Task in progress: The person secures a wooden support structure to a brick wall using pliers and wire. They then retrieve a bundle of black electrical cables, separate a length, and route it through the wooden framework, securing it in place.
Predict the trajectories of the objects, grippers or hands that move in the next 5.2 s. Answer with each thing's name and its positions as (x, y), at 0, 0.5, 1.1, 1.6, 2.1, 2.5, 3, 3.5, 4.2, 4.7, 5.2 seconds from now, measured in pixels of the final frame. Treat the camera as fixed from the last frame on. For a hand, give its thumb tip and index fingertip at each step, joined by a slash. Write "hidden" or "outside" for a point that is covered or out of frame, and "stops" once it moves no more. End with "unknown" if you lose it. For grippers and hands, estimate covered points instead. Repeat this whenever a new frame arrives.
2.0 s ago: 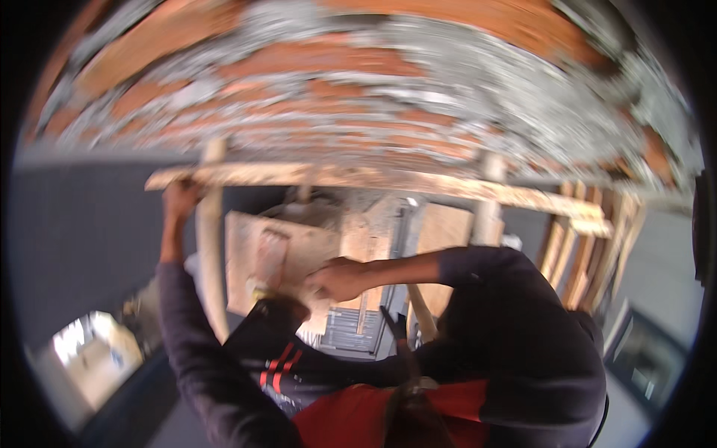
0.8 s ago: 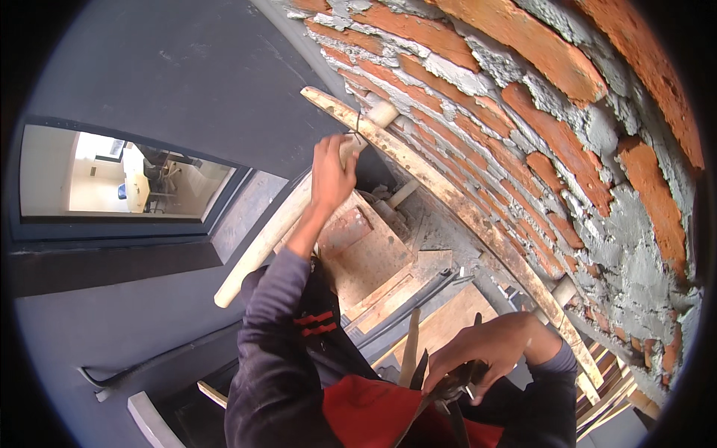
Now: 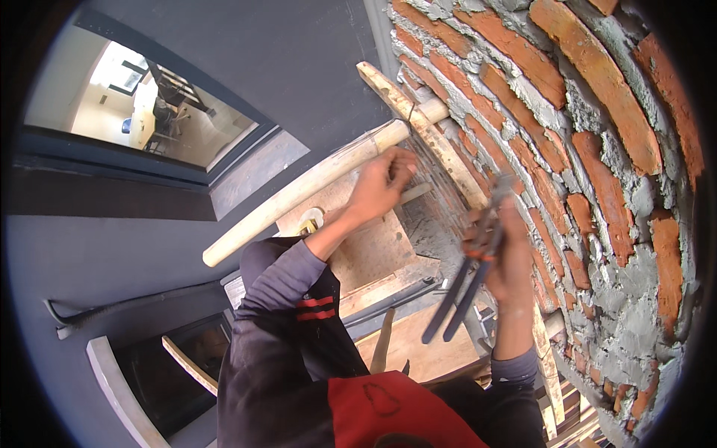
blue-handled pincer pliers: (479, 249) (389, 274) (378, 185) (381, 170) (381, 168) (378, 155) (383, 165) (404, 157) (386, 163) (393, 172) (385, 164)
left hand: (413, 169)/(411, 157) (386, 138)/(385, 120) (379, 159)/(402, 135) (375, 151)/(402, 133) (376, 151)/(401, 133) (376, 151)/(400, 131) (379, 148)/(395, 138) (430, 164)/(413, 172) (414, 157)/(403, 156) (419, 152)/(417, 164) (423, 159)/(410, 170)
right hand: (511, 206)/(485, 199) (386, 258)/(382, 255) (359, 193)/(380, 181) (354, 187)/(385, 167) (352, 188)/(378, 167) (357, 165)/(374, 156) (363, 170)/(367, 170) (368, 175)/(400, 186) (368, 163)/(360, 164) (369, 182)/(371, 200) (347, 178)/(372, 195)

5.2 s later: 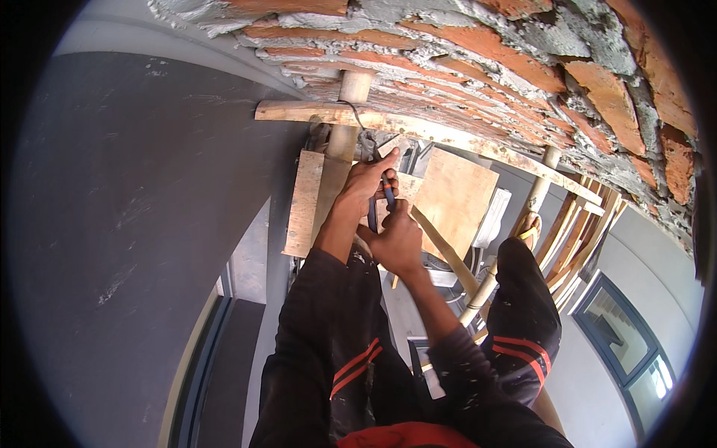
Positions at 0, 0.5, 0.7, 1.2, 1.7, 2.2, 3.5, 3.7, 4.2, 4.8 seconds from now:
blue-handled pincer pliers: (379, 185) (391, 179) (410, 168) (410, 168) (415, 155) (399, 175) (384, 188) (379, 188) (381, 186) (388, 193)
left hand: (400, 151)/(395, 166) (386, 143)/(383, 158) (405, 130)/(408, 149) (414, 148)/(413, 156) (411, 144)/(408, 137) (410, 136)/(410, 152) (402, 154)/(396, 172) (395, 158)/(390, 174) (385, 153)/(391, 166) (377, 148)/(384, 164)
right hand: (367, 225)/(390, 212) (391, 212)/(392, 219) (416, 192)/(422, 206) (419, 197)/(427, 210) (442, 182)/(451, 169) (406, 224)/(432, 177) (371, 234)/(400, 219) (364, 241)/(385, 221) (375, 233)/(381, 218) (395, 223)/(385, 218)

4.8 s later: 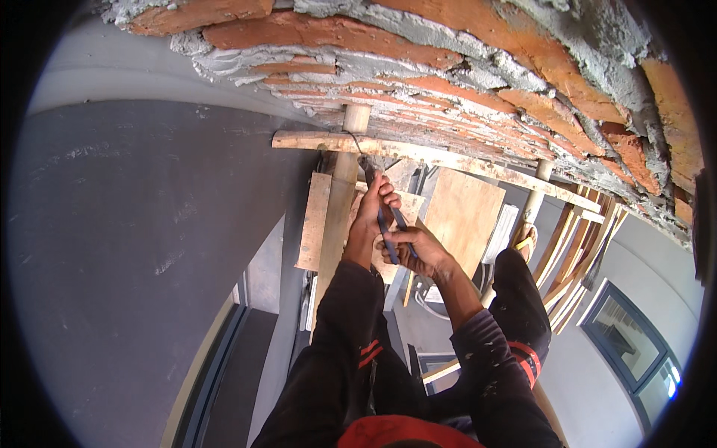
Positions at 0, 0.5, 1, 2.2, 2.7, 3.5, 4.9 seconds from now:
blue-handled pincer pliers: (383, 209) (381, 207) (393, 202) (397, 197) (397, 201) (385, 210) (392, 208)
left hand: (374, 170)/(381, 184) (389, 185)/(389, 192) (391, 168)/(395, 181) (397, 166)/(400, 179) (379, 174)/(401, 177) (375, 184)/(375, 196) (399, 187)/(390, 189)
right hand: (388, 234)/(382, 231) (370, 251)/(415, 214) (405, 236)/(418, 226) (410, 237)/(446, 197) (408, 239)/(440, 197) (392, 245)/(433, 213) (400, 241)/(392, 227)

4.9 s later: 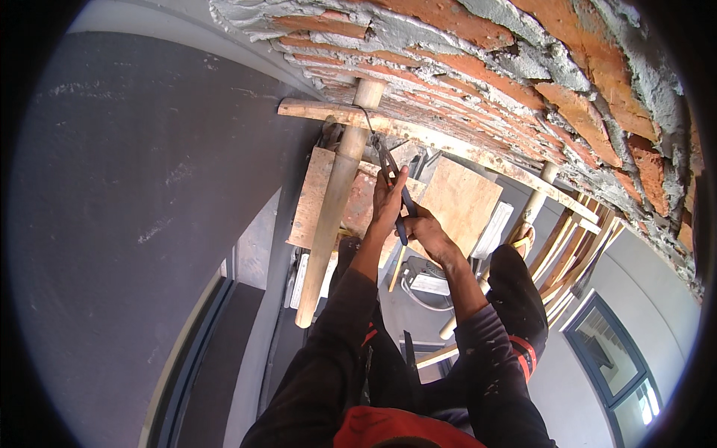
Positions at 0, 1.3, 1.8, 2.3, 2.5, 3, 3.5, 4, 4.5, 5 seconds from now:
blue-handled pincer pliers: (397, 190) (402, 235) (320, 208) (368, 217) (436, 210) (574, 227) (527, 218) (549, 215) (541, 221) (539, 225)
left hand: (406, 170)/(396, 170) (417, 231)/(406, 221) (343, 211)/(339, 188) (390, 223)/(386, 211) (444, 226)/(443, 213) (575, 239)/(568, 232) (527, 230)/(518, 229) (546, 228)/(540, 224) (540, 236)/(532, 230) (541, 242)/(529, 232)
right hand: (402, 225)/(395, 210) (425, 296)/(440, 260) (550, 329)/(561, 309) (514, 406)/(523, 395) (494, 437)/(497, 432) outside (554, 351)/(552, 341) (572, 261)/(581, 266) (582, 264)/(591, 261) (588, 265)/(590, 267)

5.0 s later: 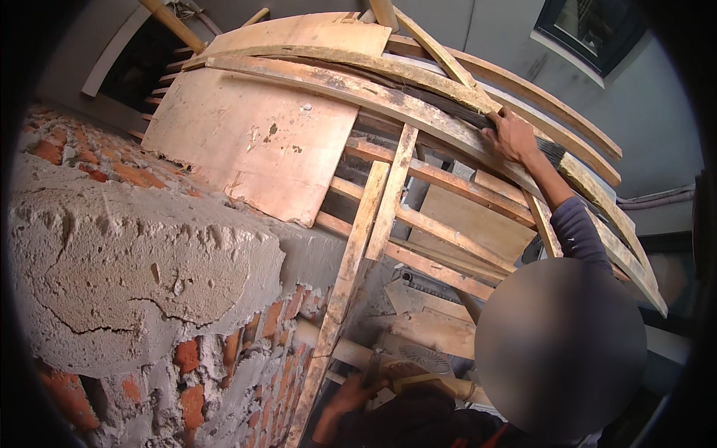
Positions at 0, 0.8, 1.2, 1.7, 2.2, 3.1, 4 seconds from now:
looped bundle of black wire: (487, 123) (436, 111) (317, 129) (295, 171) (298, 179) stops
long pale stained wooden batten: (448, 127) (448, 127) (448, 127) (448, 127) (448, 127) (466, 120) (455, 125)
left hand: (387, 383)/(383, 379) (400, 388)/(391, 366) (399, 389)/(388, 368) (400, 395)/(391, 373) (402, 382)/(399, 377) (393, 393)/(382, 372) (369, 371)/(350, 351)
right hand: (490, 131)/(493, 117) (452, 104)/(456, 80) (275, 131)/(275, 124) (286, 181)/(271, 169) (497, 175)/(507, 150) (512, 160)/(514, 135) (386, 213)/(371, 191)

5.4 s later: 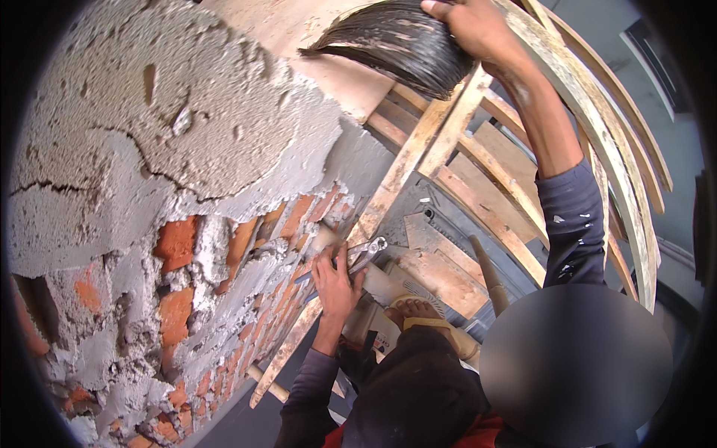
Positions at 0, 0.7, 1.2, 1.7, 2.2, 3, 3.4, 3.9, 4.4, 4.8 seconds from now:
looped bundle of black wire: (398, 45) (626, 190) (541, 187) (534, 191) (533, 195) (533, 196) (527, 197) (532, 195) (543, 205) (553, 195)
thin strand of black wire: hidden hidden hidden hidden (531, 272) (527, 281) (529, 282) (526, 271) (519, 299) (548, 334)
left hand: (363, 272)/(344, 244) (421, 280)/(399, 238) (521, 251)/(517, 235) (525, 257)/(522, 248) (520, 251)/(522, 241) (521, 248)/(520, 233) (515, 240)/(514, 225) (520, 240)/(518, 225) (529, 248)/(526, 235) (544, 222)/(542, 208)
right hand: (430, 4)/(429, 5) (665, 270)/(669, 252) (524, 264)/(533, 252) (520, 280)/(524, 277) (532, 283)/(537, 280) (521, 291)/(526, 289) (531, 290)/(539, 289) (520, 284)/(527, 276) (509, 300)/(514, 305) (534, 410)/(536, 410)

